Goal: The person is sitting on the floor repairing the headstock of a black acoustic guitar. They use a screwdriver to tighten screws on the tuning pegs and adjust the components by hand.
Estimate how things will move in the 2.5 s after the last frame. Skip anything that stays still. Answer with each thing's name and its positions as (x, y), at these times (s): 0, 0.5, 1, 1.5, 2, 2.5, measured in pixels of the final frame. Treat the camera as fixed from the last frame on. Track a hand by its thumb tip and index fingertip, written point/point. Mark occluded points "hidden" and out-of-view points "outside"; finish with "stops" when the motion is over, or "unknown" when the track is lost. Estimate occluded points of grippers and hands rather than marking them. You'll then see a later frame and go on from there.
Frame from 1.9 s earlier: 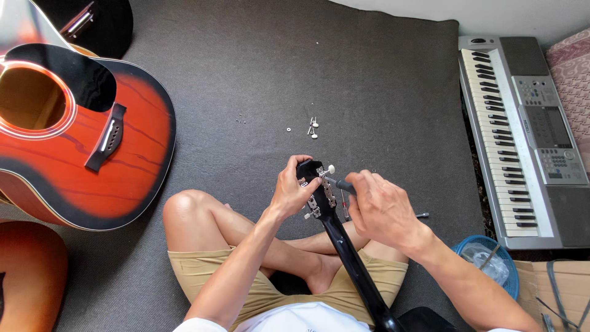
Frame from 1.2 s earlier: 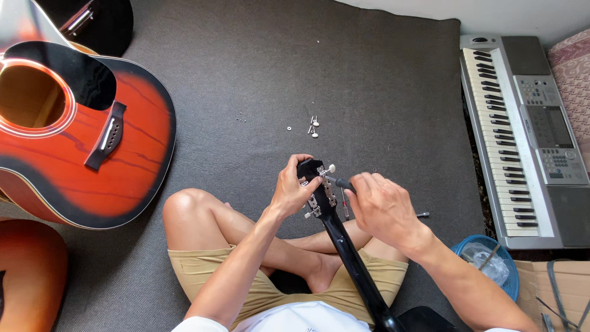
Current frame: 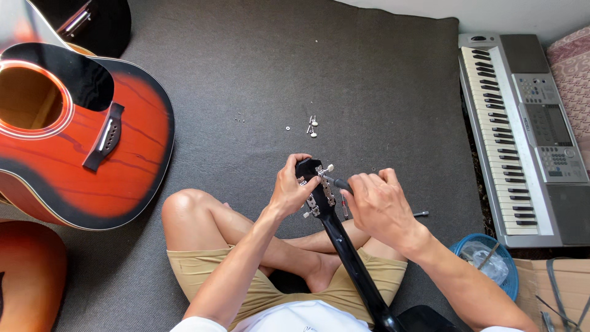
gray-handled screwdriver: (342, 184) (341, 186) (340, 187) (333, 184) (328, 183) (326, 182)
right hand: (345, 190)/(351, 186) (346, 194)/(348, 184) (342, 195)/(342, 184) (346, 192)/(340, 184) (343, 197)/(339, 189) (347, 192)/(332, 182)

